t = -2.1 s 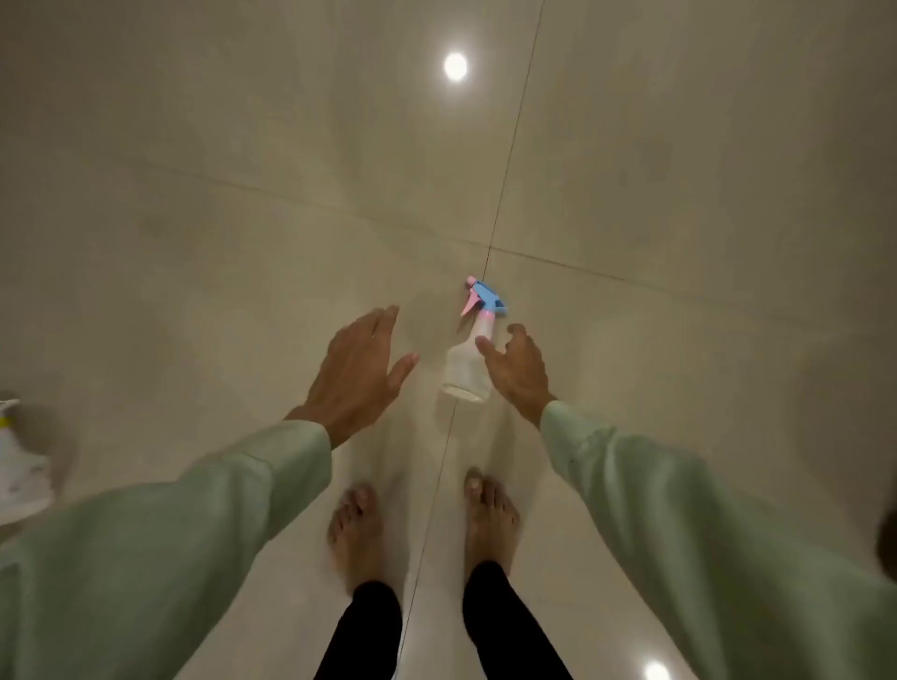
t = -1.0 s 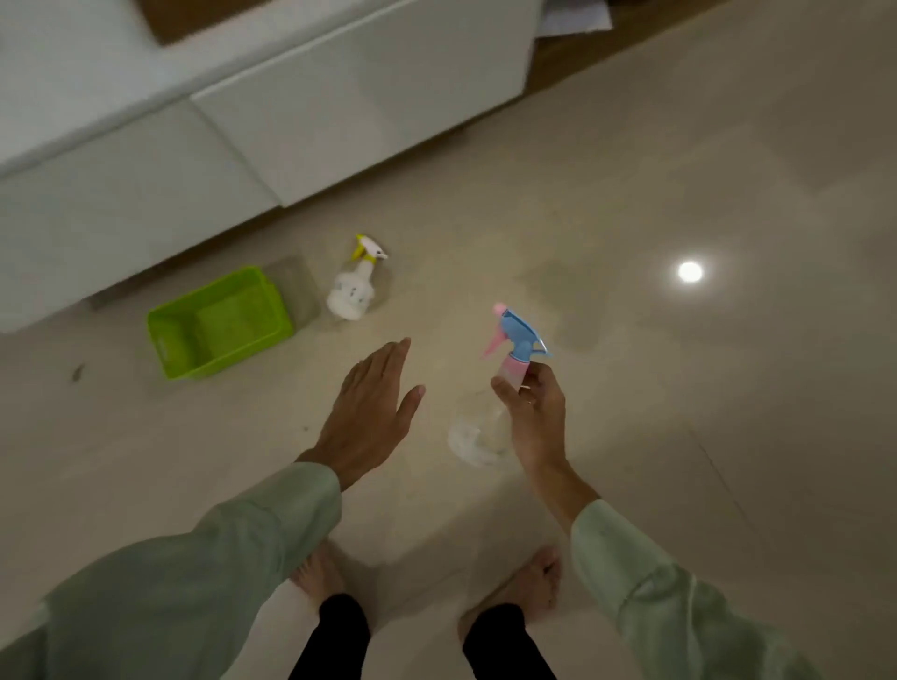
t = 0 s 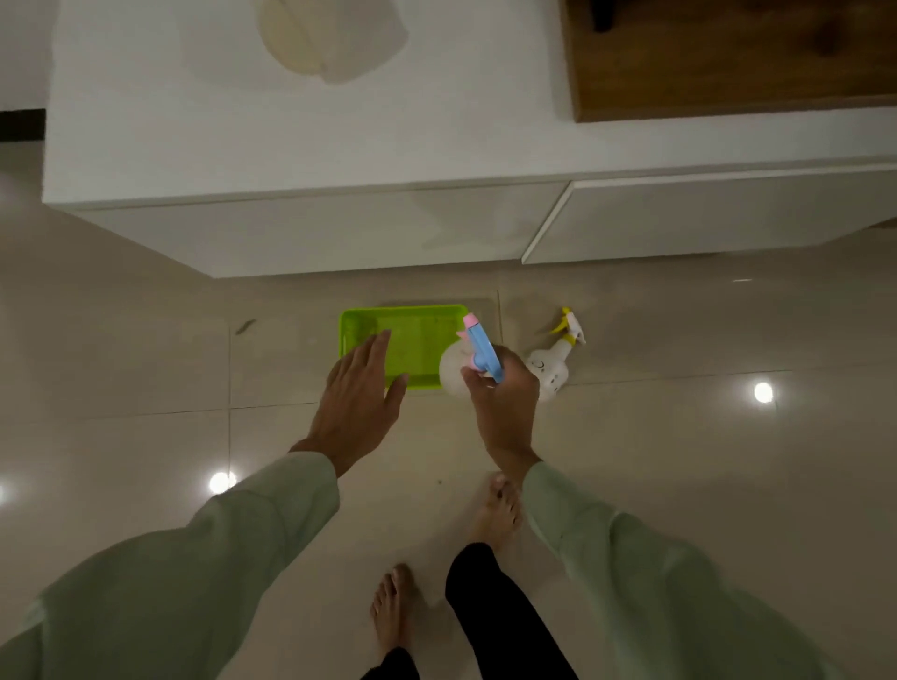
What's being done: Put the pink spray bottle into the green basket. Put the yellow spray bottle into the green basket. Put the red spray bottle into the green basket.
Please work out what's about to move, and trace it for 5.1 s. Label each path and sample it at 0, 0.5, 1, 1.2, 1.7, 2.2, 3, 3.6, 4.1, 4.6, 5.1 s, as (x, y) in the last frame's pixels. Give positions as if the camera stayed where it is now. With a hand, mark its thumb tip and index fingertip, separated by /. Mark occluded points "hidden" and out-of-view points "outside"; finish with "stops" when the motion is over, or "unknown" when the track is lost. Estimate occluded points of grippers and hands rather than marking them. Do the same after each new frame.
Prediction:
spray bottle with pink and blue head: (469, 362) (435, 327) stops
spray bottle with yellow and white head: (554, 362) (554, 362) (554, 362) (554, 362) (554, 362) (554, 362) (526, 374) (363, 341) stops
left hand: (403, 376)/(383, 331) (392, 337)/(379, 307) (393, 329)/(382, 300) (393, 331)/(382, 299) (467, 345)/(459, 309) (531, 348)/(526, 320) (459, 365)/(454, 325) (323, 344)/(315, 304) (310, 334)/(303, 300) (293, 307)/(289, 262) (194, 65)/outside
right hand: (472, 369)/(476, 361) (432, 330)/(439, 324) (416, 329)/(430, 325) (408, 343)/(437, 320) (513, 352)/(545, 344) (556, 348)/(566, 362) (534, 357)/(534, 343) (357, 338)/(369, 329) (356, 345)/(369, 330) (334, 333)/(365, 295) (237, 7)/outside

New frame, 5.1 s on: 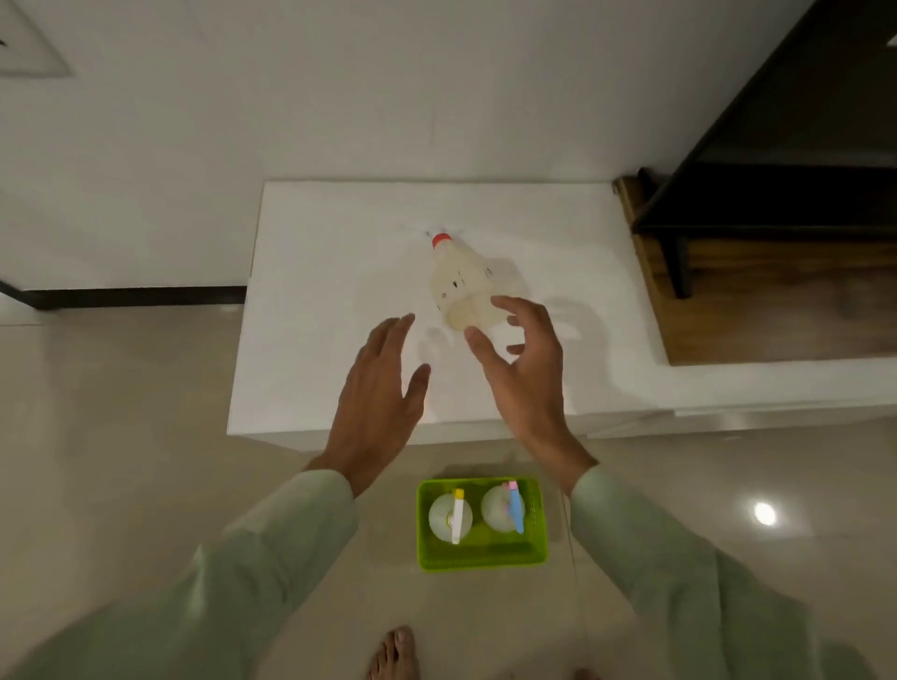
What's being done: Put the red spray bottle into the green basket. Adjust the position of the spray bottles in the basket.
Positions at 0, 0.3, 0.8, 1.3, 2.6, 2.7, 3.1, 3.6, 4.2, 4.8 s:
spray bottle with red collar and white head: (460, 282) (460, 282) (454, 327) (506, 431) (492, 535) (490, 535) stops
left hand: (424, 364)/(408, 311) (403, 290)/(386, 248) (393, 317)/(380, 277) (429, 435)/(416, 384) (464, 519)/(444, 497) (467, 516)/(447, 500) (454, 502)/(446, 508) (455, 502)/(445, 509) (464, 501)/(445, 496) (462, 502)/(451, 511)
right hand: (469, 332)/(494, 299) (445, 242)/(474, 246) (430, 308)/(446, 303) (505, 410)/(515, 397) (482, 538)/(492, 524) (482, 539)/(492, 525) (480, 540)/(492, 529) (474, 548)/(482, 530) (515, 515)/(535, 504) (511, 505)/(522, 504)

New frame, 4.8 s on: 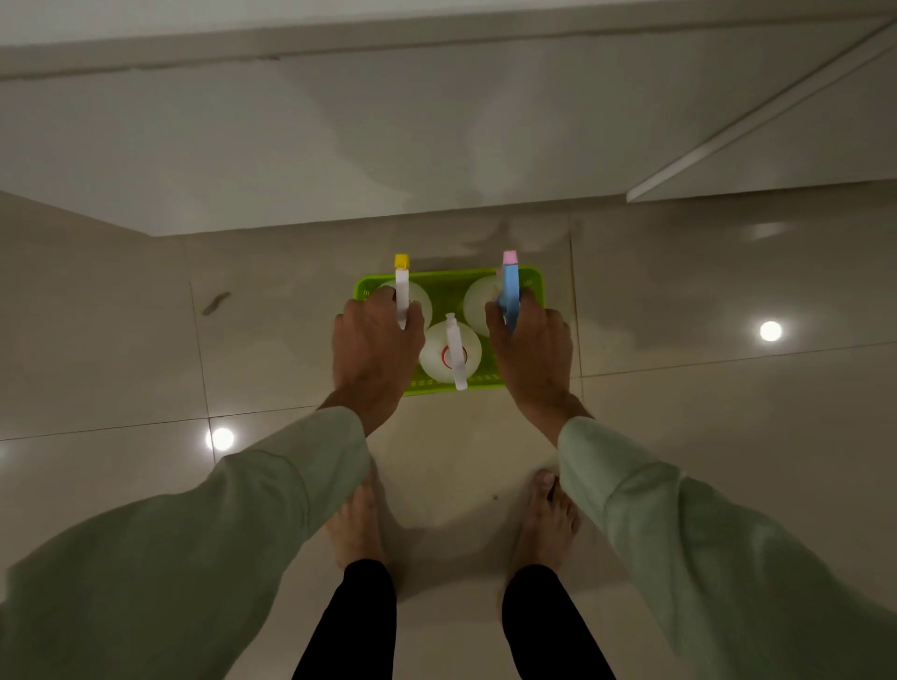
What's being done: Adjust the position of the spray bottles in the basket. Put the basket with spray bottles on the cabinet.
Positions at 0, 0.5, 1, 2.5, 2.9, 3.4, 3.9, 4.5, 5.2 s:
spray bottle with pink and blue head: (496, 301) (500, 303) (500, 303) (500, 303) (495, 299) (500, 306) (500, 306) (539, 299) hidden
spray bottle with yellow and white head: (406, 303) (396, 307) (402, 306) (397, 310) (397, 310) (397, 310) (397, 310) (377, 309) hidden
spray bottle with red collar and white head: (451, 353) (448, 351) (449, 349) (451, 352) (451, 352) (451, 352) (451, 352) (461, 372) hidden
left hand: (409, 298)/(396, 313) (403, 307)/(372, 298) (402, 303)/(384, 326) (343, 314)/(350, 345) (371, 284)/(370, 308) (352, 299)/(360, 324) (380, 352)/(350, 321) (318, 362)/(324, 329) unknown
right hand: (494, 302)/(513, 302) (440, 350)/(468, 328) (442, 343)/(462, 345) (512, 319)/(538, 303) (496, 296)/(511, 294) (492, 308)/(531, 279) (522, 349)/(534, 319) (601, 366)/(592, 335) unknown

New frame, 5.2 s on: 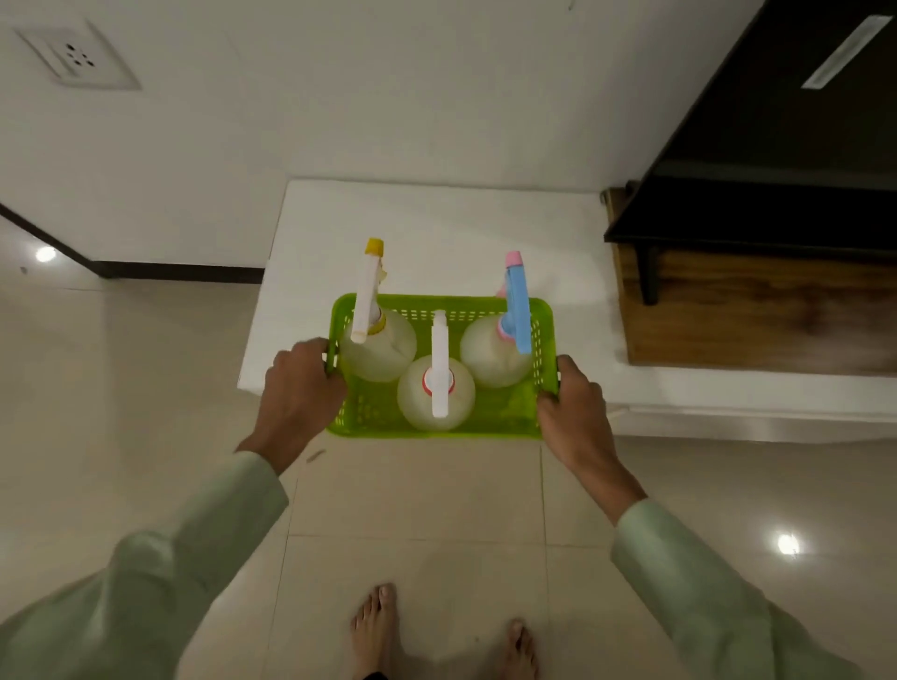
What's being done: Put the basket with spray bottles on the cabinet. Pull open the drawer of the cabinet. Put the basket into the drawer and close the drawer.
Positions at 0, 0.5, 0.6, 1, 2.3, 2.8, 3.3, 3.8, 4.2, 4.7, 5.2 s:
spray bottle with pink and blue head: (502, 341) (462, 299) (464, 296) (461, 296) (461, 296) (461, 296) (461, 296) (461, 296) (461, 297) (475, 336) (479, 459)
spray bottle with yellow and white head: (376, 334) (358, 293) (360, 287) (358, 289) (358, 289) (358, 289) (358, 289) (358, 289) (358, 286) (356, 324) (364, 451)
spray bottle with red collar and white head: (437, 387) (406, 332) (408, 328) (403, 328) (403, 328) (403, 328) (403, 328) (403, 328) (406, 326) (409, 373) (417, 508)
green plastic basket: (442, 366) (411, 319) (412, 317) (409, 319) (409, 319) (409, 319) (409, 319) (409, 319) (410, 317) (414, 356) (424, 484)
white cabinet drawer: (443, 407) (443, 407) (443, 407) (443, 407) (427, 445) (430, 481) (429, 514) stops
left hand: (328, 376)/(336, 351) (315, 326)/(319, 312) (315, 321)/(320, 301) (313, 408)/(324, 403) (385, 476)/(386, 452) (389, 518)/(392, 480) (381, 581)/(387, 533) (346, 381)/(328, 348) (340, 331)/(322, 295) (312, 374)/(314, 326) (323, 505)/(325, 450)
right hand: (556, 403)/(544, 391) (502, 348)/(497, 336) (498, 345)/(495, 331) (477, 422)/(479, 419) (427, 481)/(427, 458) (442, 517)/(430, 480) (462, 566)/(437, 539) (500, 385)/(517, 355) (486, 331)/(502, 304) (517, 385)/(513, 343) (529, 508)/(522, 455)

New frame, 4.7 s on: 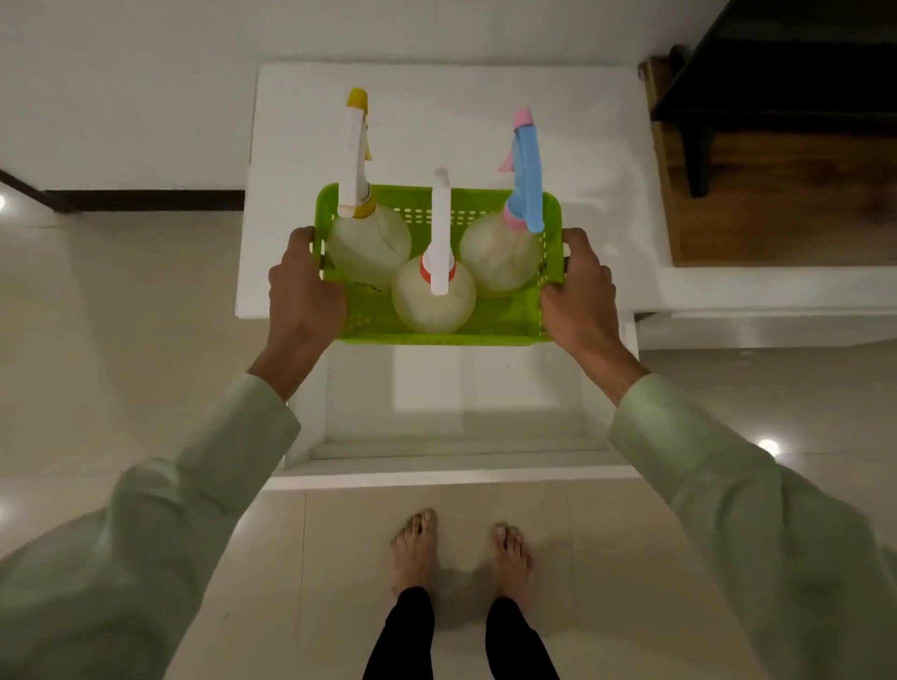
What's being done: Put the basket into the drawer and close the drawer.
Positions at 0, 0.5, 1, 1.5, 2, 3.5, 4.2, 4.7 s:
spray bottle with pink and blue head: (506, 238) (515, 376) (510, 380) (497, 376) (487, 375) (489, 385) (489, 385) hidden
spray bottle with yellow and white head: (366, 231) (388, 375) (403, 379) (404, 376) (404, 376) (411, 385) (411, 385) hidden
spray bottle with red collar and white head: (435, 285) (454, 431) (457, 424) (452, 413) (447, 407) (451, 417) (451, 417) hidden
green plastic basket: (437, 265) (458, 407) (460, 406) (453, 400) (449, 394) (452, 401) (452, 401) hidden
white cabinet drawer: (446, 428) (446, 428) (446, 428) (446, 428) (446, 428) (460, 439) (456, 379) (455, 331)
left hand: (322, 292)/(316, 235) (350, 434)/(346, 377) (376, 423)/(370, 380) (377, 417)/(373, 382) (382, 408)/(374, 382) (437, 498)/(433, 458) (415, 399)/(422, 336) (410, 327)/(425, 289)
right hand: (560, 291)/(552, 244) (573, 423)/(564, 370) (558, 424)/(549, 377) (538, 408)/(533, 371) (521, 400)/(520, 370) (485, 485)/(484, 464) (493, 398)/(485, 331) (504, 326)/(477, 284)

